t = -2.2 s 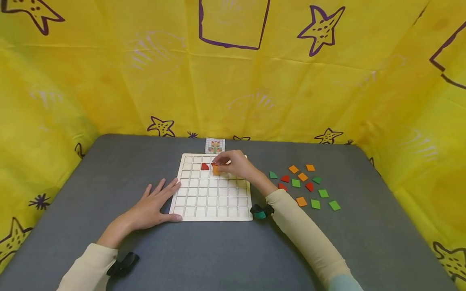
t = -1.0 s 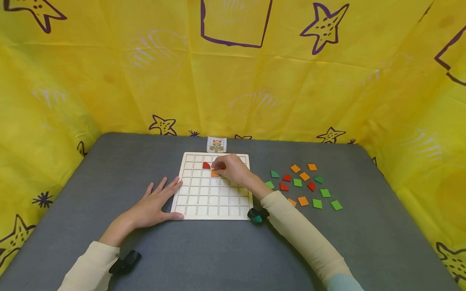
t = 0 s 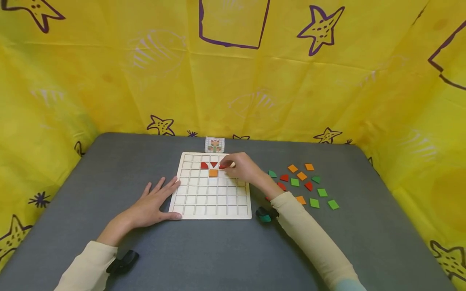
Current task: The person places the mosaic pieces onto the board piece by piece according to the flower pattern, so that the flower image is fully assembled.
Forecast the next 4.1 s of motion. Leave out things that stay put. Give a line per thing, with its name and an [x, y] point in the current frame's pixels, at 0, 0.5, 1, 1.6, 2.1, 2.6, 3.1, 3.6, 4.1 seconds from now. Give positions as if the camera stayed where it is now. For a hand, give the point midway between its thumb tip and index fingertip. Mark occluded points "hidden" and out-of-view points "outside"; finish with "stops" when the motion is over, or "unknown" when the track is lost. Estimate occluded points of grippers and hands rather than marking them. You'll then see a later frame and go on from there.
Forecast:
orange square tile: [293, 168] [293, 168] [293, 168] [293, 168] [292, 169] [286, 168] [275, 165] [262, 166] [247, 167]
right hand: [219, 169] [241, 165] [264, 164] [292, 162] [290, 167] [284, 165] [273, 161] [258, 162] [243, 164]

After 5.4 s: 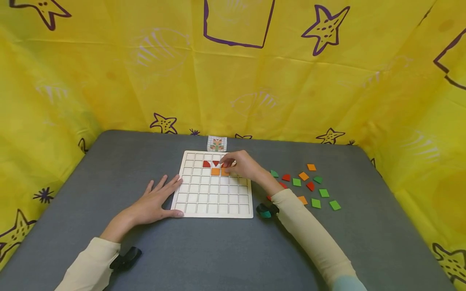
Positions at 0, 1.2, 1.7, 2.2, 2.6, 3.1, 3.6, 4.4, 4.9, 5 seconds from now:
orange square tile: [312, 167] [312, 167] [312, 167] [312, 167] [312, 167] [312, 167] [313, 167] [309, 168] [300, 166] [298, 165]
right hand: [219, 169] [221, 169] [235, 165] [257, 163] [279, 161] [304, 163] [310, 166] [308, 164] [299, 162] [296, 162]

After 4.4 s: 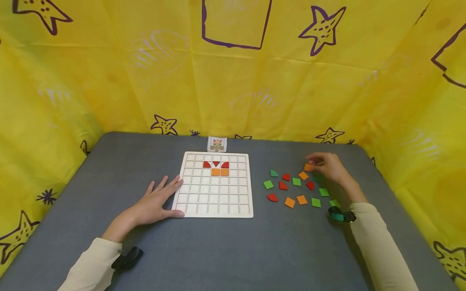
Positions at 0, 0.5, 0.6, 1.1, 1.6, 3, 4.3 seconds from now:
orange square tile: [308, 167] [299, 165] [297, 164] [284, 164] [272, 163] [226, 165] [206, 172]
right hand: [307, 164] [298, 162] [295, 161] [283, 160] [269, 159] [221, 163] [201, 169]

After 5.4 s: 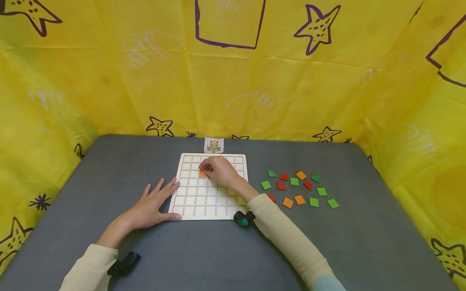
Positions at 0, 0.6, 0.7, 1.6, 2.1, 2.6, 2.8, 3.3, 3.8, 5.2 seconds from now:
orange square tile: [301, 175] [301, 175] [301, 175] [301, 175] [301, 175] [301, 175] [302, 176] [302, 175] [294, 171] [256, 169]
right hand: [198, 172] [203, 171] [207, 170] [252, 163] [279, 162] [296, 171] [298, 174] [299, 171] [293, 167] [252, 167]

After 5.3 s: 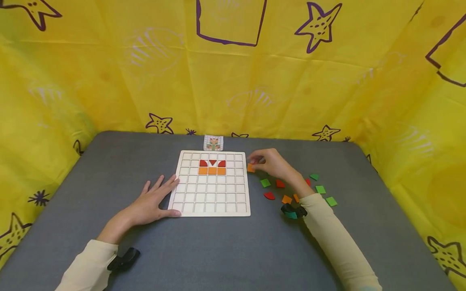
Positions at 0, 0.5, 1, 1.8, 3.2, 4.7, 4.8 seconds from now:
orange square tile: [250, 168] [233, 172] [221, 173] [211, 178] stops
right hand: [247, 165] [227, 169] [214, 169] [205, 176] [215, 172] [267, 171] [268, 171]

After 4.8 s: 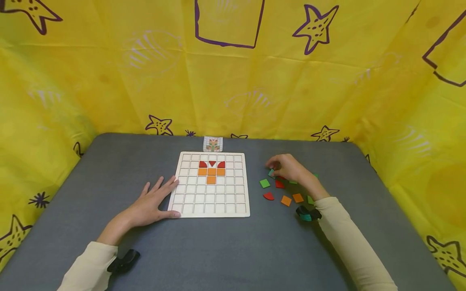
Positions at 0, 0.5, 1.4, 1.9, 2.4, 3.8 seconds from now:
dark green quarter-circle tile: [271, 172] [273, 174] [246, 172] [230, 173] [219, 180] [220, 180]
right hand: [267, 172] [267, 171] [241, 170] [225, 171] [214, 177] [218, 176]

